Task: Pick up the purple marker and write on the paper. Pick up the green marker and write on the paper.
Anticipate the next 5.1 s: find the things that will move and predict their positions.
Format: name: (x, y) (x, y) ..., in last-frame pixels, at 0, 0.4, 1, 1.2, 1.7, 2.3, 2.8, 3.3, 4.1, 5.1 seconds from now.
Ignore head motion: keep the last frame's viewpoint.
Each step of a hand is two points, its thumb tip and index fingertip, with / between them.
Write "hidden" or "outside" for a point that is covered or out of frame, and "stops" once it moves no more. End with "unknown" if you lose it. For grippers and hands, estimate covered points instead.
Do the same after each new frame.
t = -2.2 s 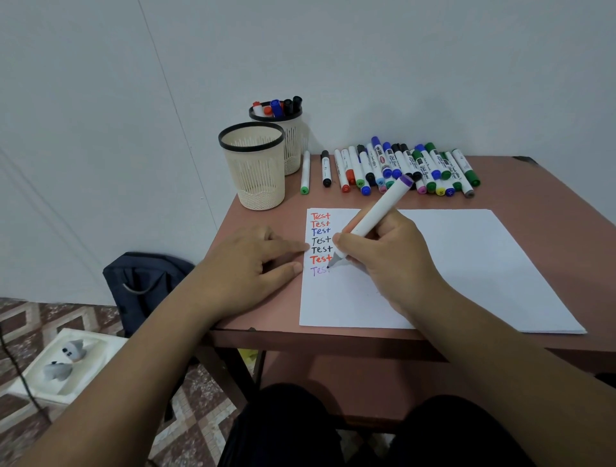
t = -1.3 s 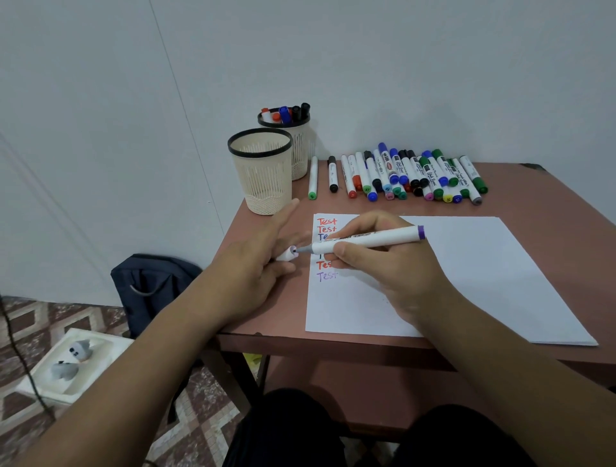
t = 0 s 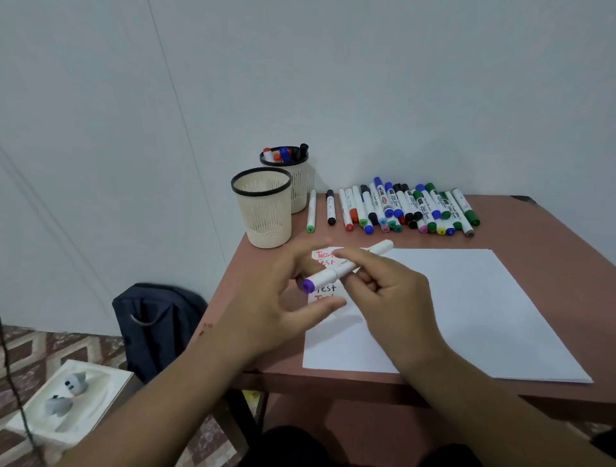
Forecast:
white marker with purple end: (346, 267) (350, 217) (323, 87) (304, 115) (297, 144) stops
white marker with light green end: (312, 211) (312, 211) (312, 211) (312, 211) (312, 211) (324, 204) (337, 217) (336, 224) (361, 249) (365, 253)
left hand: (341, 295)/(333, 244) (330, 281)/(331, 260) (321, 267)/(326, 252) (320, 263)/(323, 248) (320, 265)/(322, 251) (305, 248)/(301, 240) (310, 243)/(306, 215) (309, 242)/(308, 246) (320, 268)/(317, 254) (320, 267)/(315, 254)
right hand: (344, 272)/(336, 247) (337, 232)/(340, 237) (317, 91)/(326, 74) (301, 112)/(303, 110) (328, 201)/(303, 200) (328, 203)/(327, 203) (357, 208)/(351, 208) (331, 215)/(327, 223) (337, 261)/(351, 249) (338, 266)/(352, 252)

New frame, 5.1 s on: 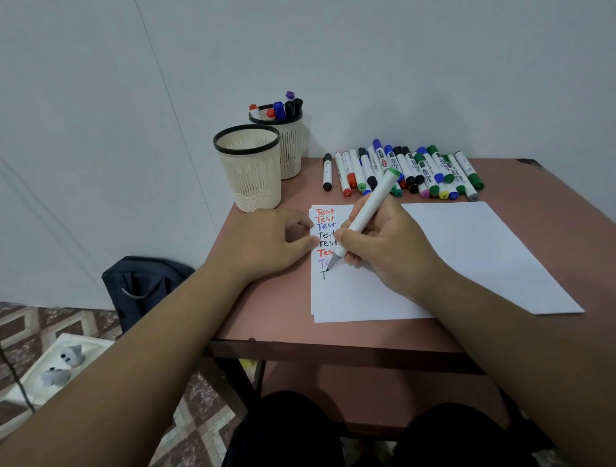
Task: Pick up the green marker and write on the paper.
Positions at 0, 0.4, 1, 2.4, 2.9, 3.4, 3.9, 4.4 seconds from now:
white marker with light green end: (366, 216) (368, 215) (373, 214) (383, 201) (360, 217) (361, 214) (353, 212) (367, 186)
left hand: (316, 233)/(311, 220) (317, 233)/(311, 220) (317, 235)/(311, 221) (300, 228)/(313, 186) (311, 235)/(321, 189) (306, 231)/(318, 198) (321, 226)/(319, 209) (330, 241)/(328, 222)
right hand: (336, 231)/(351, 216) (339, 231)/(352, 217) (343, 229)/(355, 215) (358, 213)/(366, 197) (340, 230)/(346, 214) (340, 227)/(342, 212) (340, 227)/(338, 193) (352, 178)/(350, 186)

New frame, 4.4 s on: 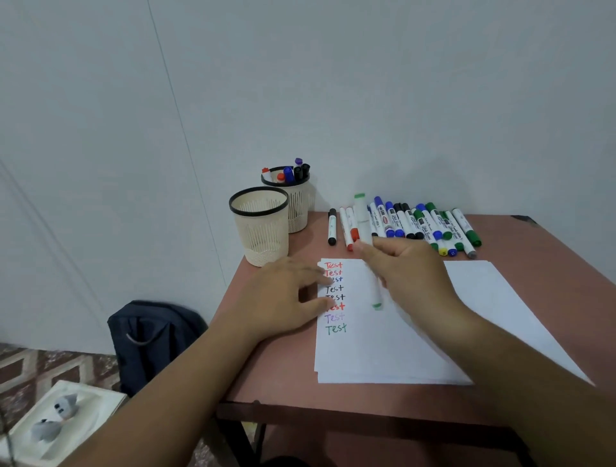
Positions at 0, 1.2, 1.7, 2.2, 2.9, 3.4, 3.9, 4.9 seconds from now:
white marker with light green end: (368, 250) (289, 164) stops
white marker with black cap: (332, 226) (332, 226) (329, 236) (326, 233) (334, 262) (376, 295) (364, 306) (370, 308)
left hand: (334, 298)/(333, 278) (321, 283)/(322, 272) (316, 274)/(315, 273) (314, 266)/(307, 241) (320, 272)/(318, 277) (313, 325)/(317, 304) stops
right hand: (354, 241)/(352, 248) (321, 177)/(314, 170) (338, 232)/(322, 236) (332, 236)/(331, 230) (338, 258)/(341, 254) (357, 302)/(380, 276) (345, 314)/(365, 292) (350, 316)/(369, 295)

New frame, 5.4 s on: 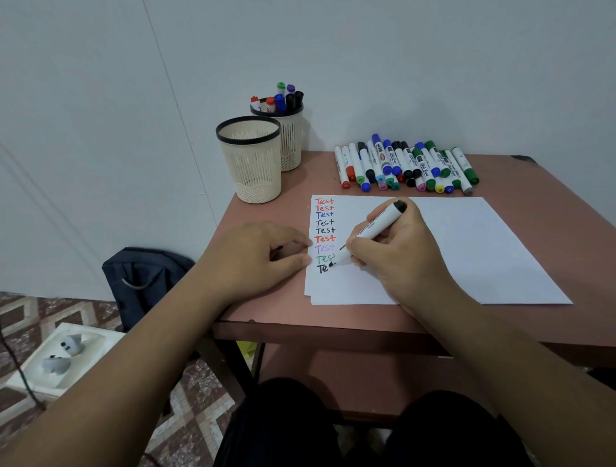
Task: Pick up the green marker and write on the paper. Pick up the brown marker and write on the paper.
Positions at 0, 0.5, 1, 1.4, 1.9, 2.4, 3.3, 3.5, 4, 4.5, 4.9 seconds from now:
white marker with black cap: (371, 231) (369, 233) (374, 231) (377, 227) (360, 221) (346, 233) (340, 229) (336, 230) (345, 161) (304, 12) (296, 85)
left hand: (308, 254)/(310, 237) (308, 253)/(310, 237) (308, 254)/(311, 239) (298, 247)/(304, 218) (286, 240)/(299, 220) (295, 242)/(308, 226) (302, 235)/(313, 216) (320, 247)/(304, 179) (323, 248)/(320, 223) (323, 216)/(319, 201) (322, 214)/(323, 194)
right hand: (352, 243)/(370, 221) (352, 245)/(368, 222) (356, 242)/(372, 220) (357, 237)/(377, 217) (357, 229)/(367, 215) (341, 241)/(356, 230) (336, 238)/(343, 209) (338, 237)/(342, 219) (341, 171)/(347, 154) (313, 14)/outside (298, 67)/(287, 66)

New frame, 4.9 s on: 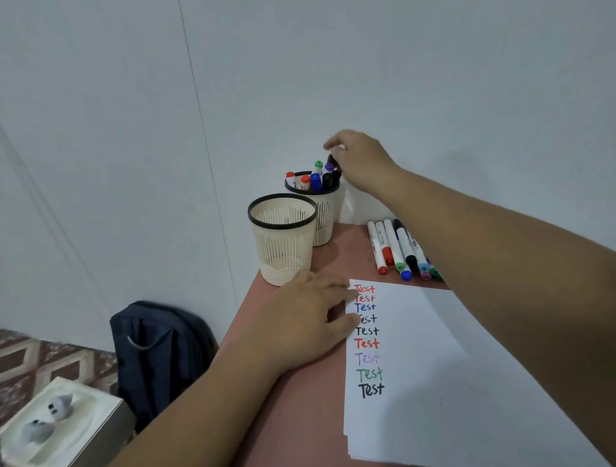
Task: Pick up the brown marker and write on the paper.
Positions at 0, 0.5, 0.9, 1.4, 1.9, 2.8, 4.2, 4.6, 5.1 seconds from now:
white marker with red end: (377, 247) (377, 247) (377, 252) (390, 235) (398, 264) (428, 355) (432, 361) (438, 356) (444, 353)
left hand: (359, 311)/(359, 283) (348, 306)/(352, 283) (349, 313)/(348, 291) (354, 302)/(343, 272) (359, 298)/(358, 258) (343, 315)/(341, 307) (347, 338)/(341, 320) stops
right hand: (338, 148)/(325, 145) (370, 252)/(361, 251) (379, 272)/(370, 263) (403, 207)/(388, 212) (445, 238)/(424, 243) (375, 378)/(386, 357) (372, 375)/(391, 366) (375, 369)/(393, 358) (378, 364)/(397, 352)

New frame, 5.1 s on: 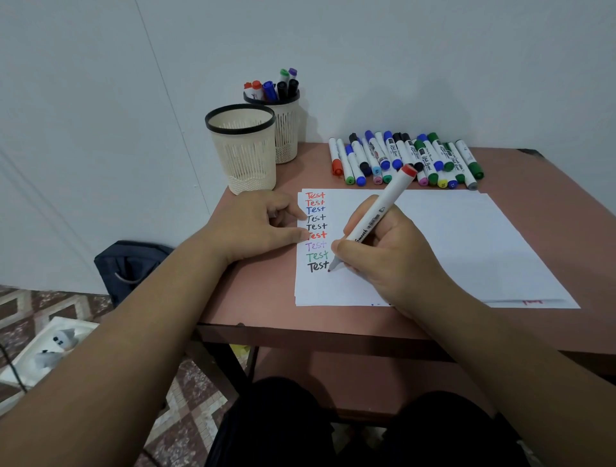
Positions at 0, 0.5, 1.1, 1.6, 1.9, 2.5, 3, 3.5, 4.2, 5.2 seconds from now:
white marker with red end: (375, 214) (372, 215) (383, 208) (385, 204) (376, 208) (364, 204) (380, 211) (585, 228) outside hidden
white marker with dark green cap: (470, 159) (470, 159) (470, 159) (470, 159) (470, 159) (470, 159) (470, 159) (470, 159) (470, 159) (487, 180)
left hand: (308, 231)/(304, 217) (309, 233)/(304, 219) (299, 215)/(309, 178) (308, 212)/(317, 177) (310, 222)/(334, 190) (320, 211)/(328, 196) (356, 236)/(362, 182) (566, 262)/(552, 219) (613, 268)/(578, 232) (443, 208)/(424, 191)
right hand: (330, 240)/(345, 228) (328, 244)/(343, 232) (357, 212)/(353, 201) (363, 206)/(363, 196) (351, 212)/(350, 201) (354, 219)/(355, 195) (396, 240)/(402, 222) (596, 242)/(591, 250) outside (523, 162)/(505, 170)

